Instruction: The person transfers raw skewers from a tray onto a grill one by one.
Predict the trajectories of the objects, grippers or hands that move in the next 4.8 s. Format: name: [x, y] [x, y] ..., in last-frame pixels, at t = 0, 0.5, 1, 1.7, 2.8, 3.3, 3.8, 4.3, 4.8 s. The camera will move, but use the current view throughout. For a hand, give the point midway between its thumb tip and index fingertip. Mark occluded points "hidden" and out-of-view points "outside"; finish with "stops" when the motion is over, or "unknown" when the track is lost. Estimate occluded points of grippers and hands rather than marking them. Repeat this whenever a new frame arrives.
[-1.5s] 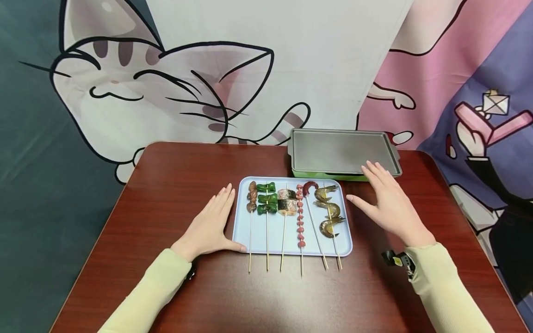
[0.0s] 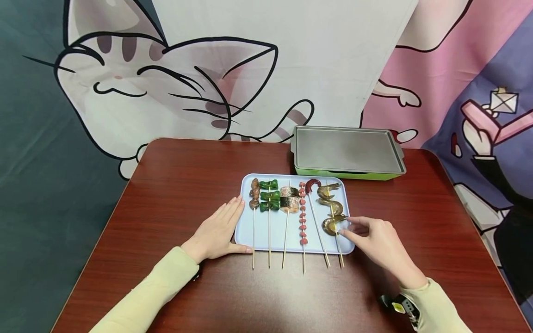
shrimp skewer: [333, 216] [333, 216] [332, 216] [336, 216] [368, 172] [385, 155] stops
right hand: [344, 228] [340, 238] [337, 238] [343, 237] [374, 198] [392, 173] [391, 172] [390, 173] [396, 161]

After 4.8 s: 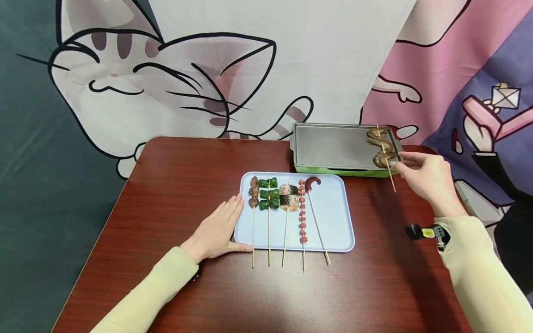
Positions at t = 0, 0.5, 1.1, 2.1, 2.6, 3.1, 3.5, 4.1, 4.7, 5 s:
octopus tentacle skewer: [316, 219] [316, 219] [316, 219] [316, 219] [316, 219] [315, 219] [317, 220] [322, 215] [344, 183] [358, 165]
right hand: [396, 158] [376, 173] [346, 198] [322, 224] [321, 228] [321, 230] [322, 230] [328, 228] [348, 198] [359, 179]

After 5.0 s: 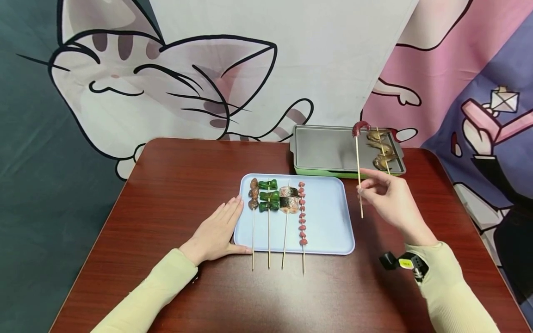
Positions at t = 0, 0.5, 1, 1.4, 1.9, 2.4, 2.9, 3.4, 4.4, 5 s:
right hand: [359, 181] [362, 168] [360, 168] [361, 169] [365, 165] [368, 163] [357, 182] [338, 208] [312, 244] [304, 255]

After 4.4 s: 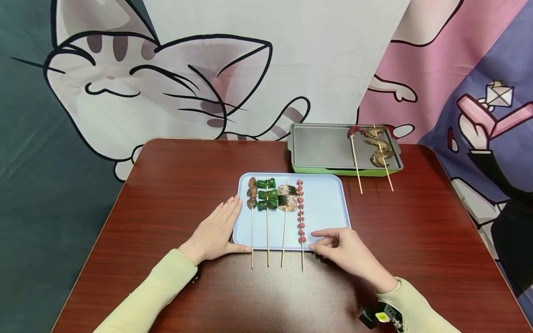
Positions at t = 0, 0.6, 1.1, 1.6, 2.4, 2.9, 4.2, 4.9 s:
skewer of small red meat pieces: [301, 219] [301, 219] [300, 219] [303, 218] [306, 213] [312, 199] [348, 146] [348, 154]
right hand: [310, 241] [303, 253] [300, 253] [306, 253] [319, 250] [325, 238] [353, 183] [354, 180]

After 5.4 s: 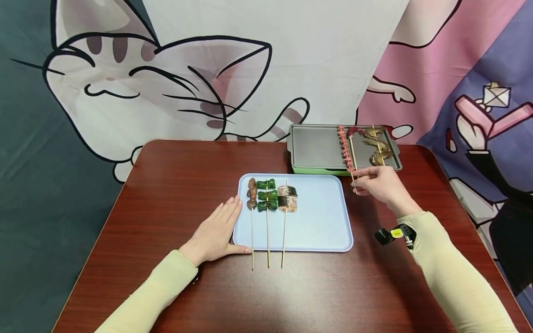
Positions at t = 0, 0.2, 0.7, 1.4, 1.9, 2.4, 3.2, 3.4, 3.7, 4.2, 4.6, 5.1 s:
right hand: [354, 179] [353, 179] [359, 167] [355, 167] [335, 183] [310, 207] [291, 234] [289, 234] [288, 234] [292, 234] [298, 238] [301, 237]

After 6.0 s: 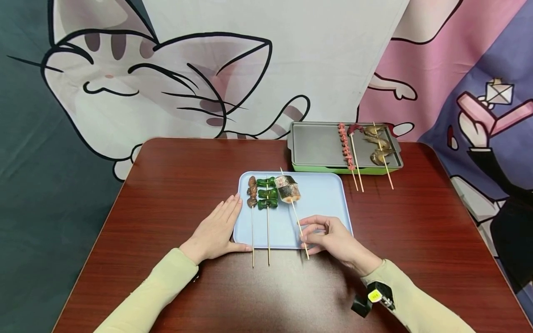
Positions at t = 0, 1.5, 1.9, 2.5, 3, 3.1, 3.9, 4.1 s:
fish piece skewer: [291, 199] [332, 145] stops
right hand: [300, 232] [336, 172] [337, 169] [335, 169] [342, 161] [344, 156] [336, 166] [327, 174]

